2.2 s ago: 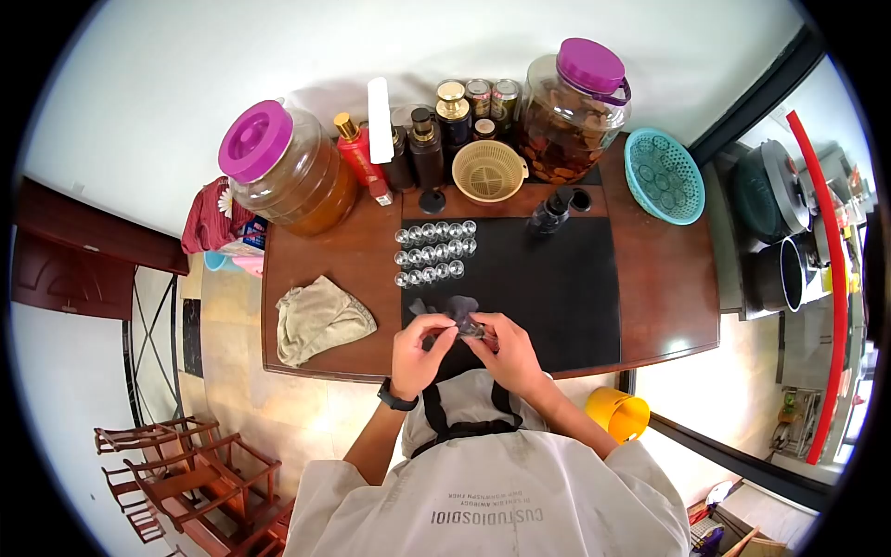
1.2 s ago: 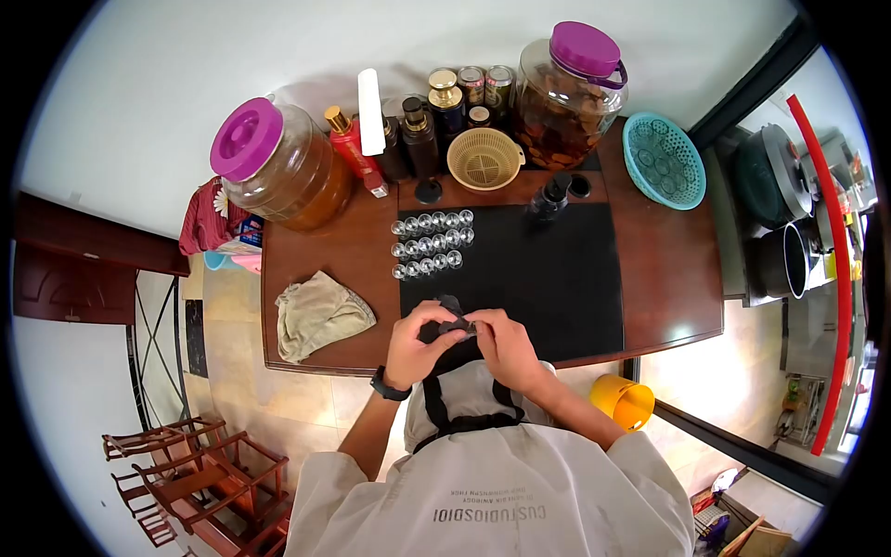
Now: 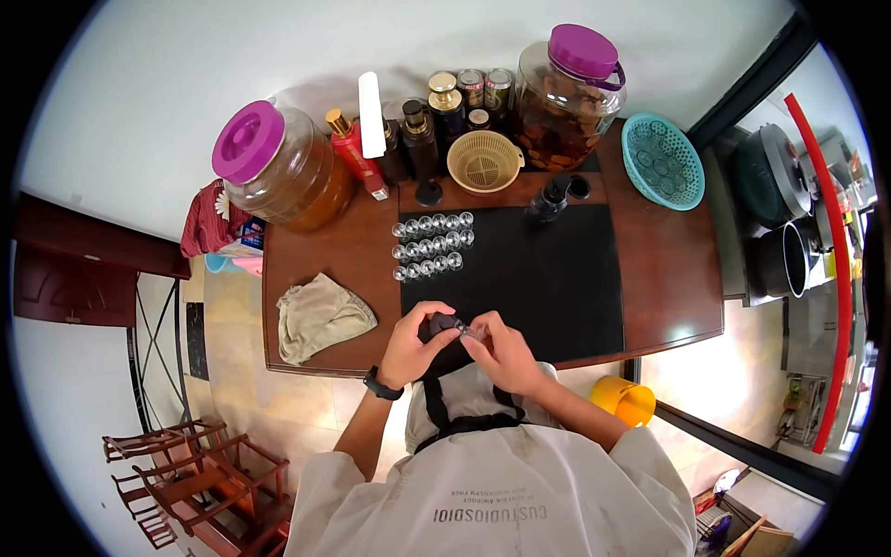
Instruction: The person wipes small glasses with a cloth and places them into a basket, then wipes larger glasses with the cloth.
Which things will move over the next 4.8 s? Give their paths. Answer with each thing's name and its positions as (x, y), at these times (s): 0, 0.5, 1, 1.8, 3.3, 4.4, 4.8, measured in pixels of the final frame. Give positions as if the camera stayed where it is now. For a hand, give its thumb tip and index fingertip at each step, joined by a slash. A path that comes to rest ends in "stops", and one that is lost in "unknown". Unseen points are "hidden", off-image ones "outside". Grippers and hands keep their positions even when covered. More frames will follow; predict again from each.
dark gray cloth: (439, 327) (451, 333) (442, 332) (461, 317) (449, 335) (454, 325) (445, 330)
small clear glass: (466, 330) (471, 338) (466, 342) (446, 332) (465, 346) (459, 343) (442, 344)
right hand: (467, 336)/(477, 336) (476, 334)/(475, 355) (470, 344)/(472, 361) (464, 344)/(465, 342) (464, 356)/(475, 351) (476, 334)/(471, 361) (465, 348)/(471, 363)

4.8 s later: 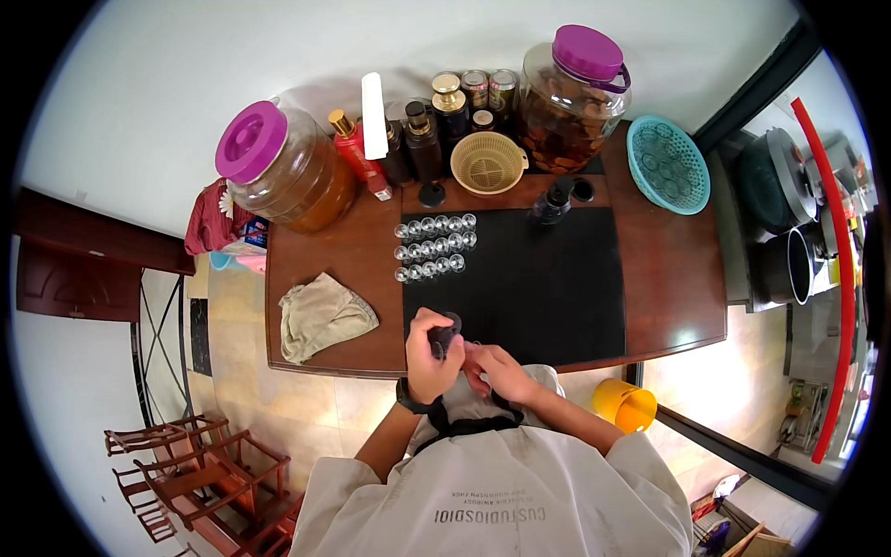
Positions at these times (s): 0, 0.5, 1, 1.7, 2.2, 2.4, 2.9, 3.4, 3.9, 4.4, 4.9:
small clear glass: (441, 348) (442, 351) (481, 344) (478, 340) (467, 344) (468, 344) (466, 348) stops
left hand: (458, 334)/(446, 320) (464, 339)/(451, 319) (469, 340)/(462, 320) (464, 334)/(464, 318) (456, 323)/(458, 301) (450, 322)/(453, 302) (450, 324)/(452, 304) (451, 326)/(454, 307) (453, 325)/(454, 308) (463, 326)/(465, 312) (458, 326)/(458, 313)
right hand: (465, 352)/(470, 367) (467, 351)/(476, 377) (493, 323)/(486, 329) (470, 351)/(481, 330) (467, 355)/(476, 334) (465, 356)/(474, 338) (463, 363)/(472, 345) (466, 358)/(474, 352) (467, 356)/(474, 349) (465, 363)/(471, 350) (466, 363)/(472, 348)

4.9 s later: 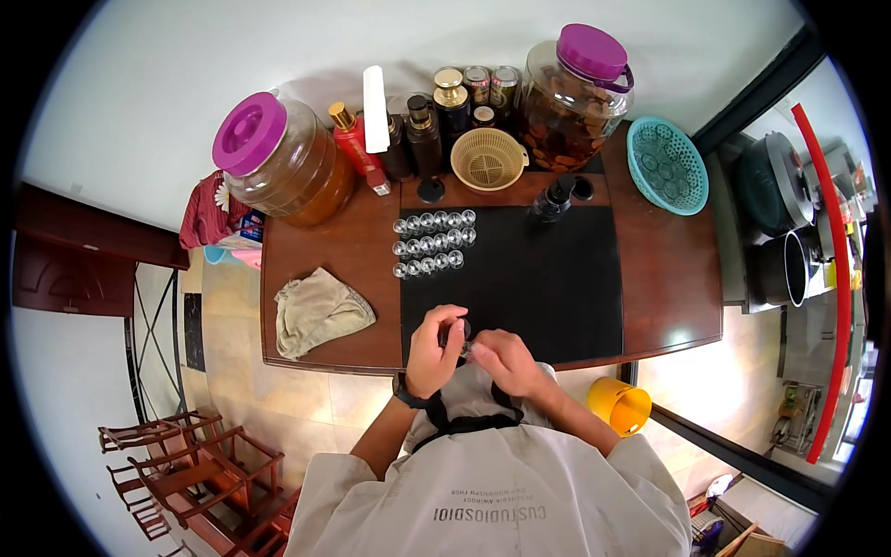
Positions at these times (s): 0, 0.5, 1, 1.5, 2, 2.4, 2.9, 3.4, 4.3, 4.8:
right hand: (467, 360)/(472, 345) (470, 352)/(474, 349) (476, 359)/(468, 348) (470, 374)/(478, 364) (466, 358)/(474, 351) (473, 345)/(476, 355) (467, 346)/(474, 343) (471, 348)/(478, 324) stops

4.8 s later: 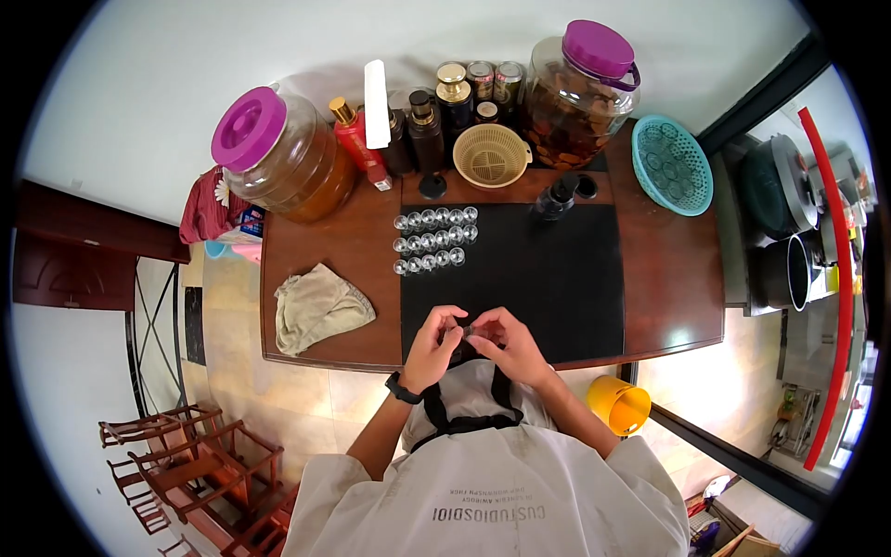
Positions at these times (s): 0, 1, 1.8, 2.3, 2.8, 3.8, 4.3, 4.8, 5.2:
dark gray cloth: (458, 345) (444, 325) (438, 326) (434, 327) (412, 329) (381, 323) stops
beige plastic basket: (491, 156) (491, 156) (491, 156) (490, 156) (496, 252) (488, 314) (486, 309) stops
small clear glass: (468, 331) (480, 259) (473, 247) stops
small clear glass: (401, 266) (401, 266) (401, 266) (401, 266) (401, 266) (408, 275) (466, 285) hidden hidden
small clear glass: (415, 265) (415, 265) (415, 265) (415, 265) (415, 265) (417, 278) (477, 287) hidden hidden
left hand: (461, 330)/(462, 313) (445, 345)/(441, 329) unknown
right hand: (471, 343)/(475, 324) (478, 265)/(484, 262) (492, 262)/(488, 264) (497, 179)/(486, 199) (518, 276)/(512, 300) (516, 331)/(518, 347) (505, 327)/(510, 346) (502, 328)/(509, 345) (534, 292)/(536, 301)

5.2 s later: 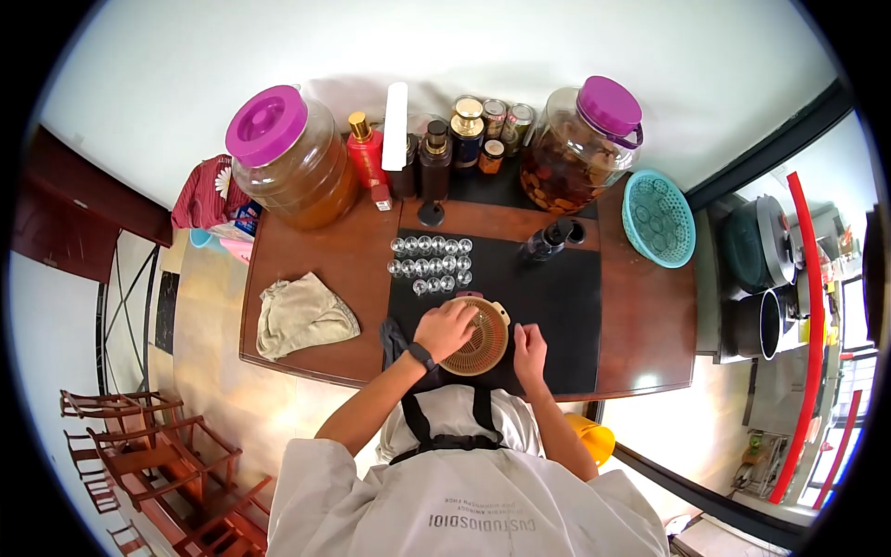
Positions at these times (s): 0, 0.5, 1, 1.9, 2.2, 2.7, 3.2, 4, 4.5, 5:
small clear glass: (395, 267) (395, 267) (395, 267) (395, 267) (395, 267) (395, 267) (395, 267) (395, 267) (395, 267) (410, 289)
small clear glass: (408, 267) (408, 267) (408, 267) (408, 267) (408, 267) (408, 267) (408, 267) (408, 267) (408, 268) (420, 291)
left hand: (470, 324)/(473, 311) (428, 292)/(428, 289) (423, 294)/(421, 292) (449, 338)/(451, 334) (450, 331)/(450, 329) (451, 333)/(454, 324) (447, 332)/(452, 323) (450, 341)/(447, 327) (404, 280)/(403, 268) (407, 301)/(410, 297)
right hand: (518, 326)/(518, 335) (461, 290)/(455, 286) (477, 287)/(476, 286) (485, 346)/(484, 343) (488, 341)/(487, 338) (490, 344)/(490, 334) (488, 350)/(487, 338) (487, 339)/(491, 337) (482, 336)/(489, 332) (493, 343)/(501, 336)

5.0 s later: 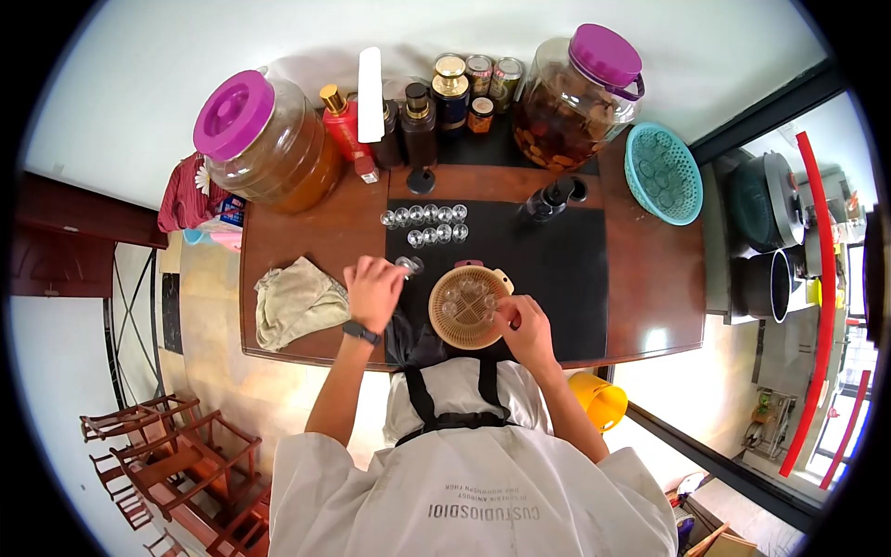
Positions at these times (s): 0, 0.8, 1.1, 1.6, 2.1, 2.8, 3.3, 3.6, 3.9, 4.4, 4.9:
small clear glass: (416, 238) (416, 238) (416, 238) (416, 238) (416, 238) (416, 238) (416, 238) (416, 238) (418, 234) (428, 257) hidden
small clear glass: (430, 235) (430, 235) (430, 235) (430, 235) (430, 235) (430, 235) (430, 235) (430, 235) (430, 235) (440, 263) (482, 339)
left hand: (401, 278)/(404, 275) (453, 340)/(456, 334) (455, 334)/(456, 327) (452, 324)/(453, 319) (444, 317)/(440, 319) (445, 316)/(442, 317) (447, 316)/(444, 309) (444, 299)/(441, 290) (425, 247)/(425, 235) (426, 267)/(423, 266) (467, 349)/(472, 345)
right hand: (496, 316)/(504, 308) (486, 343)/(486, 329) (482, 344)/(483, 333) (480, 334)/(484, 329) (482, 327)/(490, 321) (494, 322)/(497, 321) (490, 322)/(497, 315) (488, 320)/(499, 312) (491, 315)/(501, 309) (499, 320)/(505, 309) (481, 352)/(487, 329)

